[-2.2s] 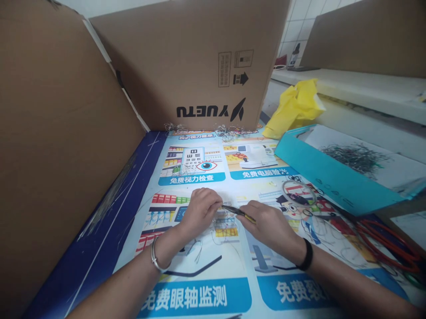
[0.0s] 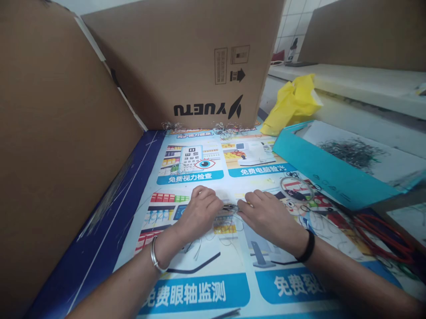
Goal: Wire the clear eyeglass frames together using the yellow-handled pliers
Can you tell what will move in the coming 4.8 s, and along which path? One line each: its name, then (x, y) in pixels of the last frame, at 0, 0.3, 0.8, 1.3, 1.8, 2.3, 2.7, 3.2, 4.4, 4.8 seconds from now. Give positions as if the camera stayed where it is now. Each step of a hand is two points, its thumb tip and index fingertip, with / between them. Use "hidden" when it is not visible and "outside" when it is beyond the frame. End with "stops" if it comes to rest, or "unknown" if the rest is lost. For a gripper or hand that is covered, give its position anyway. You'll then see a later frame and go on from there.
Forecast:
yellow-handled needle-nose pliers: (236, 208) (236, 209) (248, 204) (242, 210) (241, 210) (240, 211) (241, 213) (241, 215) stops
left hand: (217, 205)/(221, 209) (215, 206)/(222, 210) (217, 207)/(225, 209) (220, 208)/(224, 212) (218, 209)/(223, 212) (220, 210)/(226, 213) (220, 211)/(227, 215) (223, 213)/(225, 217) stops
right hand: (242, 211)/(244, 210) (241, 211)/(245, 212) (250, 207)/(248, 203) (244, 213)/(243, 209) (243, 213)/(245, 210) (243, 215)/(247, 212) (244, 216)/(249, 215) (244, 219)/(249, 217) (246, 216)/(250, 220) (247, 216)/(251, 221)

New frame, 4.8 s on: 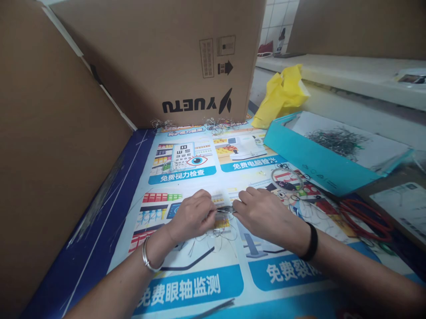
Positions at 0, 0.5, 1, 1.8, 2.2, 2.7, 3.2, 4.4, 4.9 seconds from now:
right hand: (239, 210)/(243, 214) (238, 209)/(242, 211) (241, 206)/(244, 210) (244, 206)/(244, 211) (243, 206)/(243, 210) (245, 205)/(244, 209) (239, 207)/(243, 209) (237, 206)/(240, 204) (237, 206)/(241, 205)

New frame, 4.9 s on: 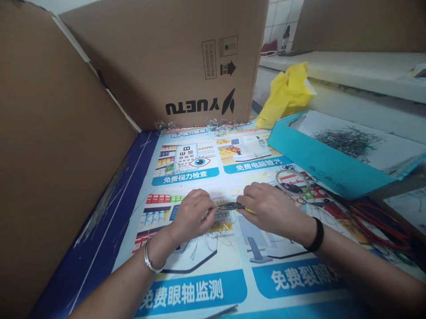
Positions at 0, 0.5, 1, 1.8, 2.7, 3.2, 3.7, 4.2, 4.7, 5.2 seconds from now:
yellow-handled needle-nose pliers: (238, 206) (249, 196) (249, 217) (250, 213) (250, 209) (243, 192) (241, 194) (238, 200) (236, 202) (235, 209)
left hand: (213, 209)/(215, 213) (209, 205)/(210, 209) (210, 205)/(210, 209) (211, 205)/(214, 207) (208, 201)/(211, 203) stops
right hand: (240, 209)/(244, 207) (249, 202)/(249, 198) (251, 219)/(257, 219) (252, 214)/(256, 214) (252, 211)/(254, 211) (241, 194)/(239, 193) (239, 198)/(237, 194) (237, 203)/(235, 198) (237, 206)/(235, 200) (235, 211)/(233, 205)

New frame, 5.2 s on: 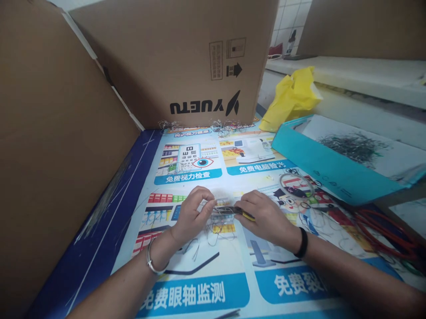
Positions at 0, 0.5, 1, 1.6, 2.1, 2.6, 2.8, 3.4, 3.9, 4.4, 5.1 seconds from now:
yellow-handled needle-nose pliers: (238, 211) (240, 206) (231, 215) (233, 216) (228, 215) (229, 210) (230, 206) (238, 207) (243, 196) stops
left hand: (213, 201)/(214, 203) (207, 195)/(207, 202) (206, 195)/(207, 198) (208, 196)/(208, 200) (211, 198)/(212, 203) (213, 199)/(211, 204) (213, 196)/(210, 203) (210, 195)/(209, 200) (211, 197)/(211, 201) (215, 198)/(214, 204) (220, 204)/(218, 209)
right hand: (238, 213)/(236, 207) (241, 210)/(239, 204) (243, 217)/(234, 208) (244, 219)/(240, 216) (240, 218)/(235, 213) (235, 212)/(237, 214) (232, 210)/(235, 209) (241, 209)/(244, 209) (243, 203)/(245, 196) (236, 214)/(226, 214) (236, 225)/(225, 219)

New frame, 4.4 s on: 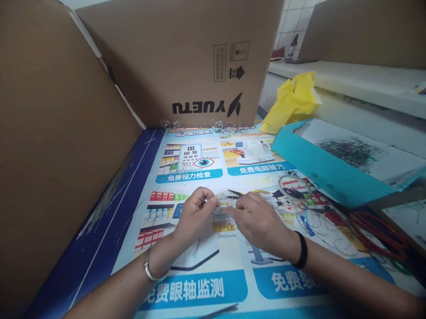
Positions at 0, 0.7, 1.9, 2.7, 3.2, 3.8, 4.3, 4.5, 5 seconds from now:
left hand: (216, 198)/(215, 203) (222, 203)/(220, 208) (221, 204)/(220, 207) (218, 201)/(218, 205) (218, 201)/(218, 205) (220, 202)/(220, 206) (223, 207)/(223, 210) (223, 208)/(224, 211) (222, 205)/(221, 208)
right hand: (236, 214)/(227, 214) (236, 224)/(226, 218) (238, 217)/(238, 219) (239, 219)/(232, 211) (234, 218)/(227, 212) (232, 220)/(232, 206) (234, 214)/(230, 211) (237, 211)/(232, 209) (229, 221)/(227, 207)

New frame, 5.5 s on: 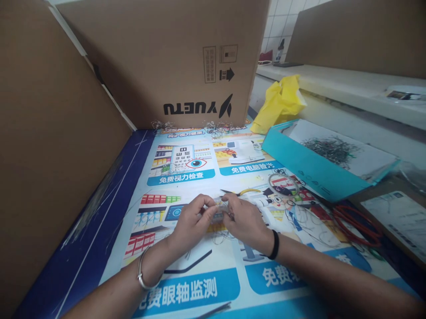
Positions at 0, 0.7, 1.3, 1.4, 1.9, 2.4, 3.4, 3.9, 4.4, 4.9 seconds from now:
left hand: (214, 207)/(214, 210) (213, 206)/(213, 209) (213, 206)/(213, 209) (213, 206)/(213, 210) (213, 206)/(213, 209) (209, 202)/(209, 206) (209, 200)/(208, 204) (209, 201)/(208, 205) (208, 201)/(208, 203) (209, 199)/(207, 201)
right hand: (227, 211)/(223, 200) (223, 215)/(221, 197) (227, 210)/(222, 197) (228, 210)/(222, 197) (225, 211)/(221, 196) (226, 215)/(223, 208) (227, 218)/(226, 217) (226, 218)/(225, 216) (225, 218)/(225, 215) (221, 226)/(219, 207)

